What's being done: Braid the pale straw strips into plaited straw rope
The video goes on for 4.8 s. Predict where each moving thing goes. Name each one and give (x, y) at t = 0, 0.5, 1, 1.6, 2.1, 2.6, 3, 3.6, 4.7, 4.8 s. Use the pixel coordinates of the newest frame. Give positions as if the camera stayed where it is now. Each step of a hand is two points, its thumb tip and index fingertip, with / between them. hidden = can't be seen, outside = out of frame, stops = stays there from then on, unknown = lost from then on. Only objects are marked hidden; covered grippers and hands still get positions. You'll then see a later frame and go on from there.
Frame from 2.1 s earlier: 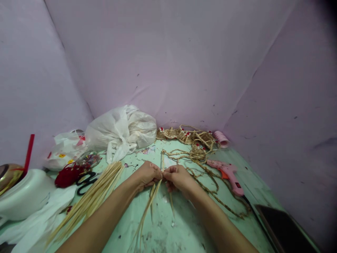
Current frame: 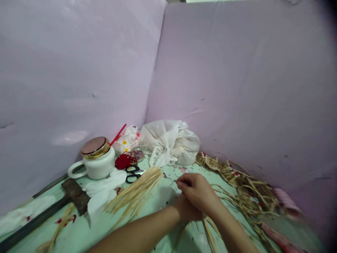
pale straw braid with loose ends: hidden hidden (202, 205) (206, 206) (208, 208) (206, 211) (208, 212) (209, 210) (204, 209) (205, 210)
pale straw strip: hidden hidden (203, 204) outside outside outside outside outside hidden hidden
right hand: (180, 184)/(177, 187) (161, 179)/(161, 184) (225, 184)/(226, 182) (216, 218)/(207, 214) (214, 217)/(214, 218) (213, 219)/(213, 226) (220, 228)/(210, 221) (210, 219)/(207, 213) (206, 209)/(207, 213) (206, 210)/(207, 213)

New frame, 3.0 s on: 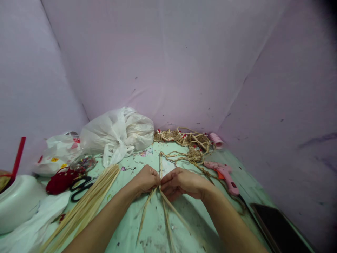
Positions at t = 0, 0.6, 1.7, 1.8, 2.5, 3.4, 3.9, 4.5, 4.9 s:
pale straw strip: (180, 217) (196, 210) hidden hidden hidden hidden hidden hidden hidden
left hand: (160, 184)/(157, 185) (162, 180)/(160, 183) (163, 185)/(158, 186) (161, 184)/(157, 187) (159, 171)/(160, 176) (163, 184)/(162, 189) (160, 183)/(161, 187) (163, 183)/(165, 186) (162, 184)/(163, 190)
right hand: (168, 190)/(161, 188) (164, 186)/(161, 183) (161, 179)/(163, 182) (161, 180)/(163, 182) (163, 179)/(166, 183) (164, 181)/(162, 182) (163, 181)/(161, 183) (163, 182)/(161, 183) (166, 183)/(163, 184)

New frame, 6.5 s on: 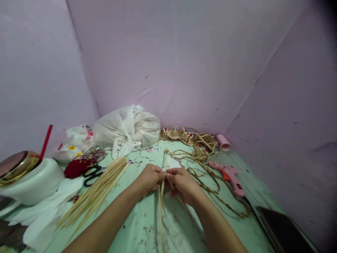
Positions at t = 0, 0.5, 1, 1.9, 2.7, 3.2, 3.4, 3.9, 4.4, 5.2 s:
left hand: (168, 177)/(164, 179) (161, 183)/(160, 186) (163, 171)/(163, 178) (165, 180)/(162, 181) (163, 183)/(161, 187) (162, 168)/(162, 176) (167, 181)/(168, 185) (165, 183)/(162, 184) (167, 183)/(162, 183) (166, 187)/(164, 188)
right hand: (166, 177)/(163, 178) (167, 178)/(168, 179) (168, 176)/(170, 181) (167, 188)/(165, 191) (166, 179)/(169, 181) (166, 180)/(169, 181) (167, 180)/(166, 181) (170, 185)/(170, 187) (176, 175)/(175, 177) (168, 183)/(170, 183)

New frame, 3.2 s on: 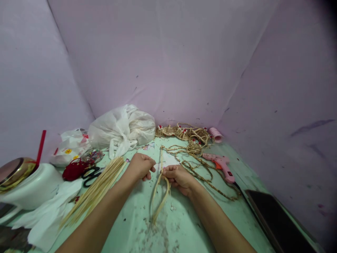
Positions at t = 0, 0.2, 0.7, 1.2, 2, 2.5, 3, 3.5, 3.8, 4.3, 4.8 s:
left hand: (157, 164)/(157, 171) (163, 175)/(164, 178) (161, 177)/(158, 179) (162, 177)/(158, 178) (162, 181)/(160, 182) (164, 183)/(160, 187) (162, 179)/(161, 182) (162, 178)/(159, 180) (162, 180)/(158, 180) (159, 182)/(157, 185) (162, 176)/(160, 184)
right hand: (162, 174)/(164, 175) (162, 175)/(162, 175) (166, 179)/(166, 180) (171, 169)/(170, 171) (164, 177)/(166, 176) (164, 179)/(165, 177) (164, 181)/(164, 179) (167, 184)/(164, 186) (168, 173)/(167, 175) (163, 179)/(166, 181) (165, 181)/(165, 181)

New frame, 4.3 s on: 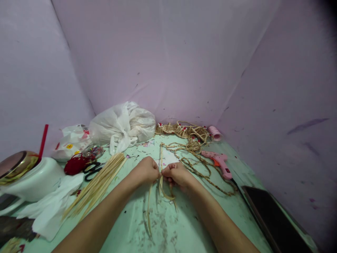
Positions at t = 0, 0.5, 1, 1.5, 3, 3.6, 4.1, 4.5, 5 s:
pale straw braid with loose ends: (161, 174) (162, 172) (161, 175) (161, 178) (161, 176) (161, 178) stops
left hand: (159, 177)/(157, 180) (162, 171)/(160, 179) (161, 177)/(160, 180) (162, 178)/(159, 180) (163, 184)/(161, 185) (161, 179)/(163, 183) (162, 181)/(159, 182) (162, 181)/(159, 182) (160, 184)/(159, 186)
right hand: (163, 174)/(166, 176) (164, 176)/(165, 176) (164, 179)/(163, 178) (166, 183)/(165, 185) (162, 182)/(163, 182) (161, 182)/(161, 182) (167, 181)/(166, 182) (164, 182)/(165, 186) (162, 180)/(165, 183)

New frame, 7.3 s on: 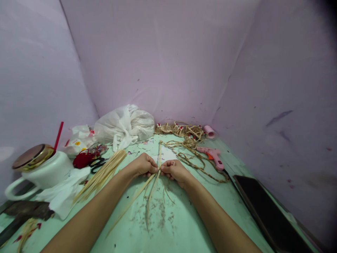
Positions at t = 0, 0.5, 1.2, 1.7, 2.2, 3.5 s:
pale straw strip: (133, 200) (150, 207) (173, 210) (185, 198) (188, 203) (176, 198)

